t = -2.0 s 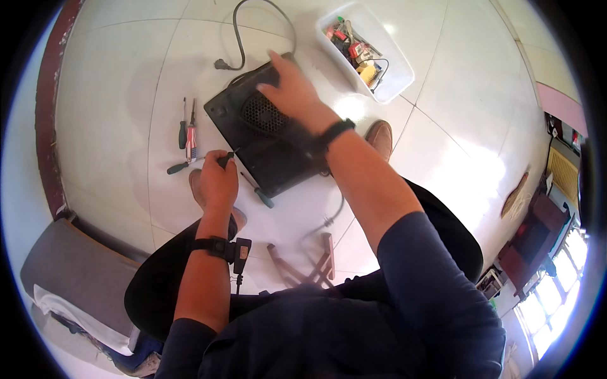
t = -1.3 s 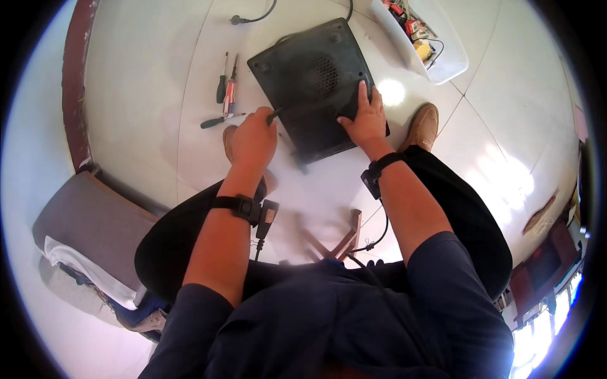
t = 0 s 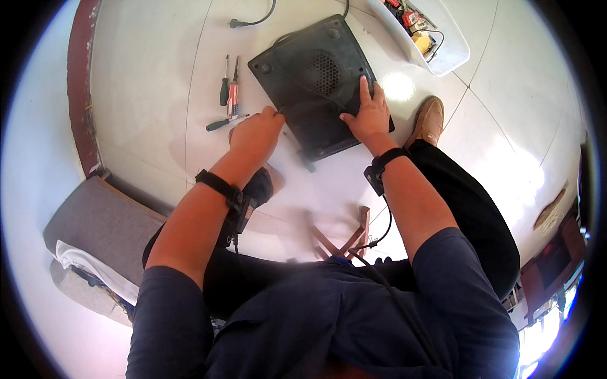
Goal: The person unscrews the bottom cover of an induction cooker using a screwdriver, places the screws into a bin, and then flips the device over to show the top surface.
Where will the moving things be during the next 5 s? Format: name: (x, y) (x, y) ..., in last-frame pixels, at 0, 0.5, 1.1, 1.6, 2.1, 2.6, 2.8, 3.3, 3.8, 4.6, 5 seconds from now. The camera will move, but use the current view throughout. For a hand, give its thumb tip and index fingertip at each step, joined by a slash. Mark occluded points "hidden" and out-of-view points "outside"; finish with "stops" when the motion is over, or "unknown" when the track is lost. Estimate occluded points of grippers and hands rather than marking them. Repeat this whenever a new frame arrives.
green-handled screwdriver: (280, 112) (280, 110) (267, 111) (268, 114) (278, 110) (278, 110) (275, 113) (278, 109) (338, 85) (358, 72) (359, 72)
left hand: (270, 127)/(275, 123) (271, 127)/(275, 118) (272, 113)/(266, 113) (270, 112)/(269, 115) (269, 125)/(273, 116) (270, 122)/(271, 115) (275, 117)/(271, 113) (271, 122)/(271, 115) (334, 93)/(330, 78) (353, 77)/(350, 65) (353, 78)/(354, 67)

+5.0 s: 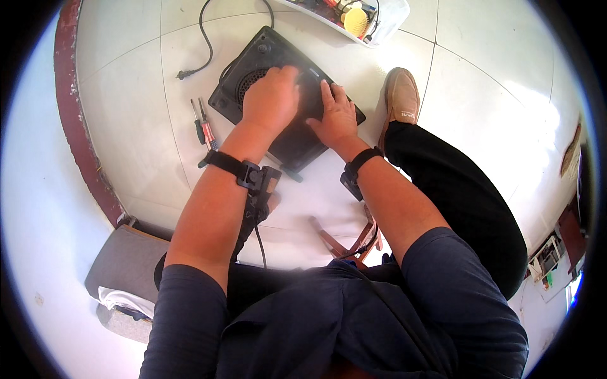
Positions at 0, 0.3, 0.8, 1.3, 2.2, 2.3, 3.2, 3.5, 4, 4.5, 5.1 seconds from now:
green-handled screwdriver: (299, 78) (299, 76) (303, 78) (313, 64) (310, 70) (310, 70) (316, 64) (310, 69) stops
left hand: (295, 87)/(292, 75) (299, 83)/(288, 72) (300, 75)/(282, 73) (118, 217)/(115, 181) (143, 222)/(130, 189) (143, 222)/(130, 189) (147, 218)/(132, 184) (149, 218)/(132, 184) (147, 219)/(129, 186) (150, 219)/(132, 190) (153, 218)/(133, 189)
right hand: (311, 120)/(326, 81) (311, 114)/(324, 78) (302, 84)/(306, 75) (314, 73)/(317, 58) (315, 77)/(317, 68) (314, 76)/(318, 67) (314, 72)/(322, 62) (314, 77)/(316, 65) (312, 75)/(319, 65) (312, 75)/(316, 64) (322, 75)/(316, 72)

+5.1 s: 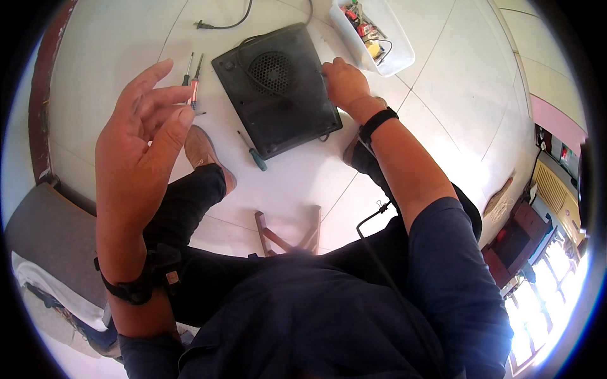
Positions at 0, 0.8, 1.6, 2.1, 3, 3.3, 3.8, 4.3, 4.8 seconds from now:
green-handled screwdriver: (324, 73) (324, 71) (327, 75) (326, 72) (313, 67) (346, 64) (365, 145) (348, 155) (367, 174)
left hand: (182, 112)/(169, 69) (180, 113)/(168, 68) (187, 114)/(177, 66) (215, 115)/(204, 64) (193, 111)/(180, 61) (181, 91)/(167, 48) (236, 85)/(282, 47) (308, 115)/(345, 69) (333, 146)/(368, 118)
right hand: (333, 79)/(327, 75) (331, 74)/(332, 71) (331, 76)/(336, 79) (330, 72)/(336, 72) (321, 81)/(320, 76) (356, 58)/(356, 59) (396, 187)/(370, 138) (356, 203)/(351, 152) (347, 189)/(358, 145)

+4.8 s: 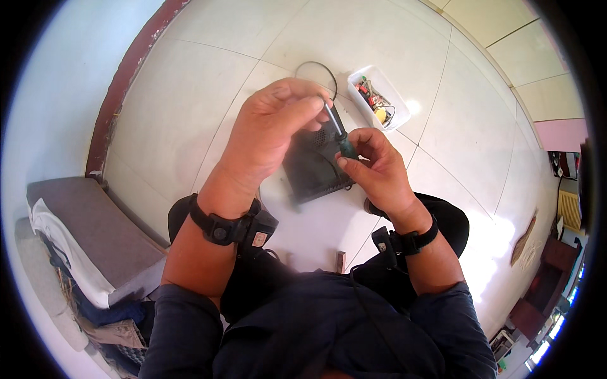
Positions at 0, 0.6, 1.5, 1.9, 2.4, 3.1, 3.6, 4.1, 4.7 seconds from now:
green-handled screwdriver: (341, 136) (342, 136) (342, 136) (336, 137) (323, 143) (314, 118) (318, 109) (325, 106) (326, 106)
left hand: (313, 100)/(323, 96) (314, 106)/(325, 101) (317, 116)/(327, 111) (313, 112)/(322, 109) (309, 110)/(315, 105) (265, 79)/(273, 83) (276, 83)/(283, 91) (304, 107)/(313, 101) (307, 109)/(315, 100)
right hand: (342, 165)/(346, 140) (341, 155)/(351, 138) (337, 149)/(352, 133) (333, 153)/(342, 136) (325, 167)/(321, 145) (333, 149)/(325, 137) (340, 139)/(328, 128) (344, 135)/(329, 123) (343, 136)/(328, 121)

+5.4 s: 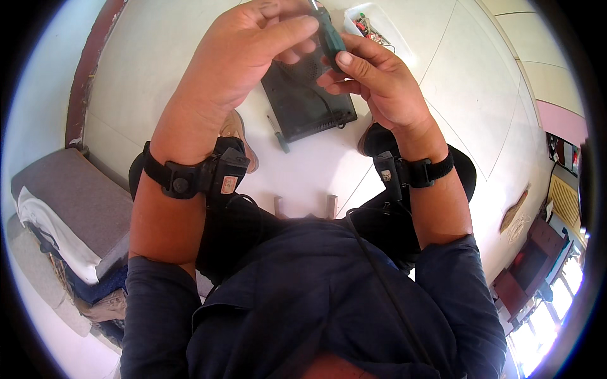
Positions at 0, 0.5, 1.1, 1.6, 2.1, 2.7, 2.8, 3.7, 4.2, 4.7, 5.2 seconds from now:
green-handled screwdriver: (324, 21) (325, 20) (322, 22) (321, 21) (320, 22) (319, 23) (319, 23) (318, 22) (318, 23) (317, 23) (304, 32)
left hand: (302, 20)/(311, 14) (304, 21)/(309, 19) (308, 23)/(309, 19) (308, 24)/(308, 19) (309, 25)/(309, 20) (309, 25)/(308, 20) (308, 26)/(308, 21) (300, 26)/(307, 18) (301, 28)/(306, 24) (302, 26)/(306, 23) outside
right hand: (342, 54)/(324, 41) (343, 54)/(323, 41) (340, 52)/(321, 41) (340, 52)/(321, 40) (339, 53)/(320, 41) (339, 55)/(320, 41) (339, 54)/(319, 40) (337, 56)/(320, 41) (335, 56)/(318, 43) (335, 56)/(318, 44) (328, 64)/(315, 54)

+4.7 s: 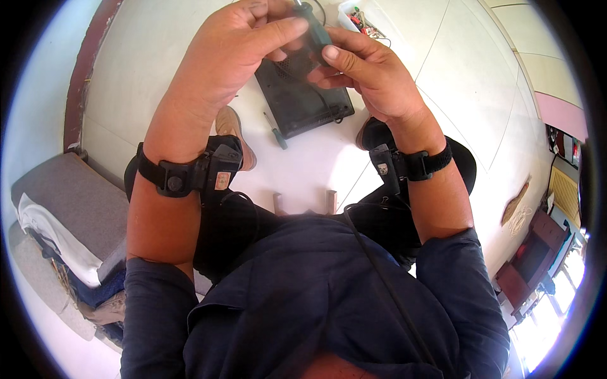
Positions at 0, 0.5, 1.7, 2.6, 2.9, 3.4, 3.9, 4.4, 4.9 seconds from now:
green-handled screwdriver: (307, 16) (295, 25) (289, 32) (309, 55) (307, 53) (300, 57) (310, 63) (286, 149) (277, 159)
left hand: (292, 20)/(296, 16) outside outside outside outside outside outside (172, 72)/(172, 67) (207, 117)/(213, 110)
right hand: (327, 49)/(310, 37) (320, 57)/(308, 48) (314, 65)/(308, 52) (308, 91)/(329, 72) (308, 90)/(328, 72) (307, 94)/(305, 79) (302, 87)/(292, 81) (294, 150)/(286, 148) (281, 159)/(282, 155)

